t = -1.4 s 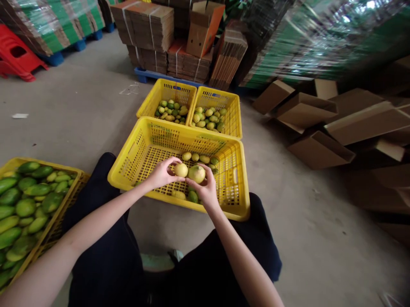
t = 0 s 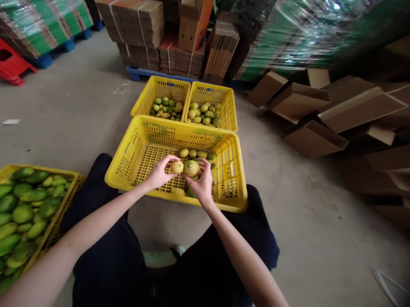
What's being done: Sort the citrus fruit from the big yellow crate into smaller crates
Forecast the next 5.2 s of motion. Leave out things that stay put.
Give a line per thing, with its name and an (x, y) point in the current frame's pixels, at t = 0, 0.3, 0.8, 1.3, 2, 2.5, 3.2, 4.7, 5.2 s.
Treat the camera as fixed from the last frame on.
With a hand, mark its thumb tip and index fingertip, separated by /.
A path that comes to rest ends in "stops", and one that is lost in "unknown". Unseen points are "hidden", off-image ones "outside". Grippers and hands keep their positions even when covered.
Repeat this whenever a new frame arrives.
small yellow lemon: (177, 167) (177, 162) (171, 171) (168, 168) (166, 167) (167, 168) (163, 167) (176, 168) (175, 171)
large yellow-green lemon: (192, 169) (191, 166) (188, 177) (189, 176) (192, 177) (194, 179) (196, 181) (191, 172) (190, 173)
left hand: (177, 174)/(179, 162) (178, 171)/(178, 155) (176, 164)/(173, 167) (167, 157)/(171, 161) (163, 154)/(171, 162) (168, 158)/(172, 164) (163, 160)/(169, 164) (181, 178)/(176, 163) (179, 179)/(179, 166)
right hand: (183, 173)/(198, 159) (184, 172)/(197, 164) (184, 170)/(186, 168) (194, 167)/(187, 167) (196, 164)/(191, 168) (197, 166)/(191, 169) (197, 168)/(196, 171) (184, 175)/(194, 167) (183, 177)/(189, 166)

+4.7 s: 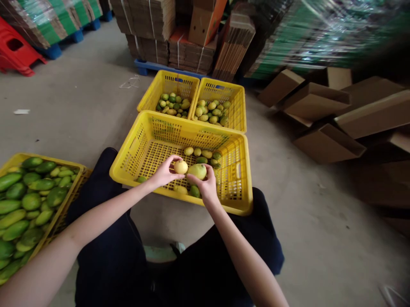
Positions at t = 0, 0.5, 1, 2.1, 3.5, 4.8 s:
small yellow lemon: (181, 167) (180, 170) (180, 165) (181, 167) (184, 162) (167, 162)
large yellow-green lemon: (197, 172) (195, 173) (194, 172) (196, 175) (201, 165) (202, 177)
left hand: (186, 178)/(181, 162) (183, 179)/(185, 166) (182, 174)/(185, 156) (179, 160)/(185, 169) (184, 172)/(184, 156) (168, 151)/(167, 154)
right hand: (189, 175)/(200, 166) (188, 176)/(195, 166) (188, 178)/(197, 165) (200, 165)/(190, 169) (194, 171)/(203, 156) (208, 162)/(203, 167)

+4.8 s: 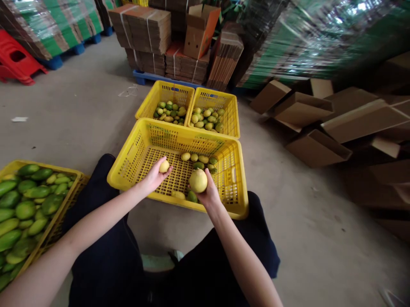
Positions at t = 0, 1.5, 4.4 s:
small yellow lemon: (164, 166) (170, 171) hidden
left hand: (165, 156)/(165, 159) (173, 155)/(176, 169) (151, 185)/(152, 190)
right hand: (204, 166)/(199, 171) (194, 174)/(189, 175) unknown

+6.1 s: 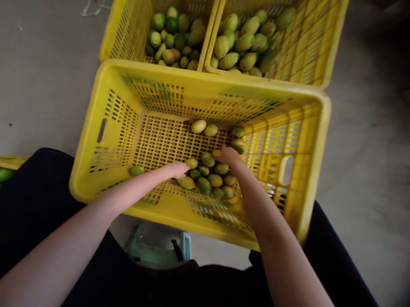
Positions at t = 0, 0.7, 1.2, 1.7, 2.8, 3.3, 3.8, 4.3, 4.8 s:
small green lemon: hidden (202, 175) (105, 239) hidden (91, 212) (73, 264) (55, 249) (53, 228) (67, 205)
large yellow lemon: (218, 154) (222, 159) hidden hidden (150, 294) (152, 289) (162, 285) (177, 273) (195, 258)
left hand: (185, 174)/(189, 171) (198, 181)/(200, 172) unknown
right hand: (216, 157)/(221, 151) (222, 165)/(226, 156) unknown

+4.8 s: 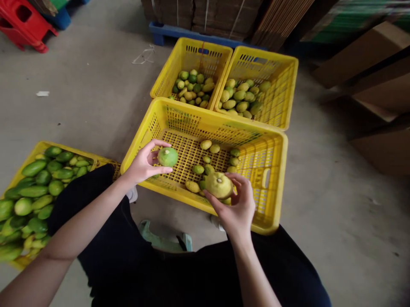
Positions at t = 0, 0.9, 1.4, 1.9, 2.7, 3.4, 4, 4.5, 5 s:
small green lemon: (167, 157) (176, 183) (178, 177) (176, 184) (184, 181) (188, 176) (178, 175) (178, 174) (151, 158)
large yellow lemon: (218, 185) (205, 191) (197, 188) (202, 195) (206, 190) (211, 189) (218, 194) (211, 183) (254, 195)
left hand: (173, 171)/(168, 149) (182, 167)/(179, 189) (182, 164)/(183, 178) (184, 200)/(179, 172) (187, 193)/(182, 168) (188, 193)/(187, 166) (187, 174)/(185, 167) (181, 160)/(191, 161) (150, 143)/(159, 150)
right hand: (206, 188)/(224, 177) (210, 177)/(198, 186) (204, 179)/(196, 179) (194, 199)/(211, 176) (197, 190)/(213, 183) (197, 191)/(222, 182) (223, 188)/(219, 175) (228, 171)/(214, 170) (279, 184)/(260, 180)

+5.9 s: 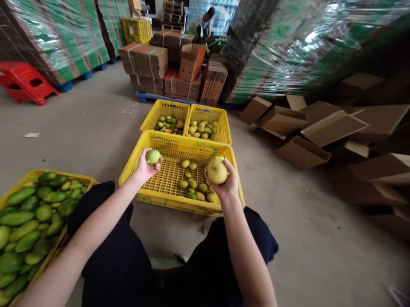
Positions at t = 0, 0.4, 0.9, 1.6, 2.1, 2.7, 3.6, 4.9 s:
small green lemon: (152, 156) (159, 161) (173, 164) (174, 162) (177, 163) (165, 151) (159, 157) (167, 163)
large yellow lemon: (217, 170) (205, 170) (197, 170) (193, 170) (195, 168) (205, 163) (207, 168) (193, 169)
left hand: (154, 148)/(158, 153) (158, 156)/(166, 154) (170, 158)/(180, 163) (177, 161)/(175, 157) (181, 169)/(178, 159) (164, 153)/(162, 147) (163, 148)/(162, 153) (169, 152)/(169, 155)
right hand: (222, 159)/(222, 161) (211, 160)/(203, 162) (200, 163)/(193, 163) (188, 169)/(199, 159) (189, 171)/(199, 160) (200, 166)/(211, 162) (212, 158)/(207, 160) (199, 157)/(194, 160)

